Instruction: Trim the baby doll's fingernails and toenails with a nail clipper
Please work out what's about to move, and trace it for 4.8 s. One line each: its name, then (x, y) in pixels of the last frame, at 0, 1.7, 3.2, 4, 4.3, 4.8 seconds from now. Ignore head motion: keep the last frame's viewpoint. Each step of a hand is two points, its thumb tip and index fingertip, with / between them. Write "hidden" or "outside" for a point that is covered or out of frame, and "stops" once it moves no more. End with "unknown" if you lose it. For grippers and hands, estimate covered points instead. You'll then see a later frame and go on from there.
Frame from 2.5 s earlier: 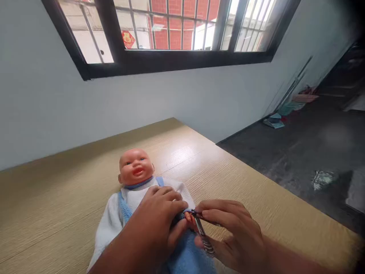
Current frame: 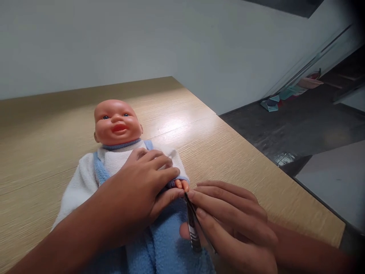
metal nail clipper: (193, 221) (200, 223) (203, 225) (198, 223) (190, 223) (187, 222)
left hand: (184, 189)/(174, 189) (182, 182)/(178, 182) (181, 187)/(178, 183) (181, 179)/(176, 180) (180, 184)/(176, 181) (180, 183)/(177, 182)
right hand: (188, 213)/(187, 223) (193, 231)/(202, 212) (191, 235)/(199, 208) (189, 229)/(197, 208) (182, 219)/(192, 217) (194, 196)/(189, 213)

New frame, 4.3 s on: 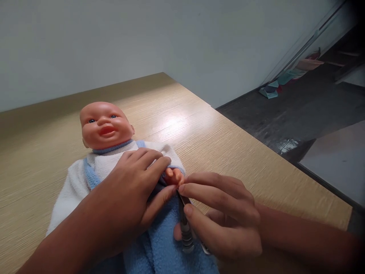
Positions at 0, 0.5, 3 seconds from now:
right hand: (177, 220)/(188, 216) (190, 194)/(185, 213) unknown

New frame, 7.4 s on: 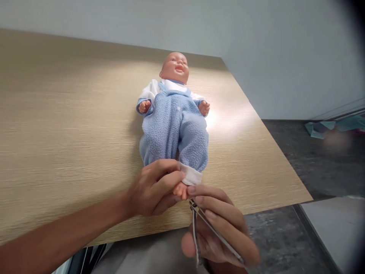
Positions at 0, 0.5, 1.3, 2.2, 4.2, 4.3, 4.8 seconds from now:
metal nail clipper: hidden (202, 226) (186, 222) (181, 216) (181, 219) (178, 219) (175, 222)

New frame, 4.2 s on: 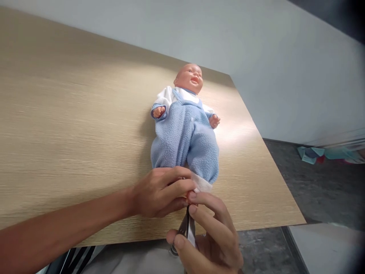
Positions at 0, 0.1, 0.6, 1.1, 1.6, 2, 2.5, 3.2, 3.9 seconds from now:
metal nail clipper: (186, 228) (184, 227) (181, 231) (177, 228) (170, 220) (212, 201) (205, 192) (193, 192) (187, 192)
left hand: (191, 199)/(196, 189) (191, 199)/(195, 191) (192, 199)/(200, 192) (192, 199)/(200, 192) (186, 193)/(203, 188) (188, 198)/(200, 184) (186, 195)/(199, 185) (185, 199)/(204, 185) (183, 198)/(194, 193)
right hand: (180, 220)/(174, 237) (183, 220)/(176, 236) (183, 217)/(170, 235) (177, 217)/(164, 231) (164, 211)/(153, 217) (197, 210)/(220, 176) (190, 194)/(224, 178) (182, 194)/(203, 172) (180, 195)/(180, 168)

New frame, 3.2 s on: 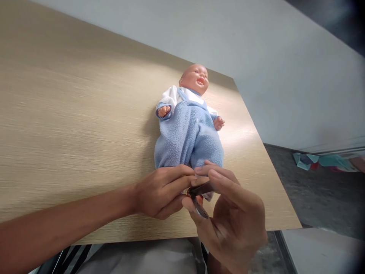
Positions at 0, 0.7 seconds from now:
left hand: (191, 201)/(208, 188) (188, 200)/(199, 195)
right hand: (187, 196)/(213, 176) (186, 196)/(191, 170)

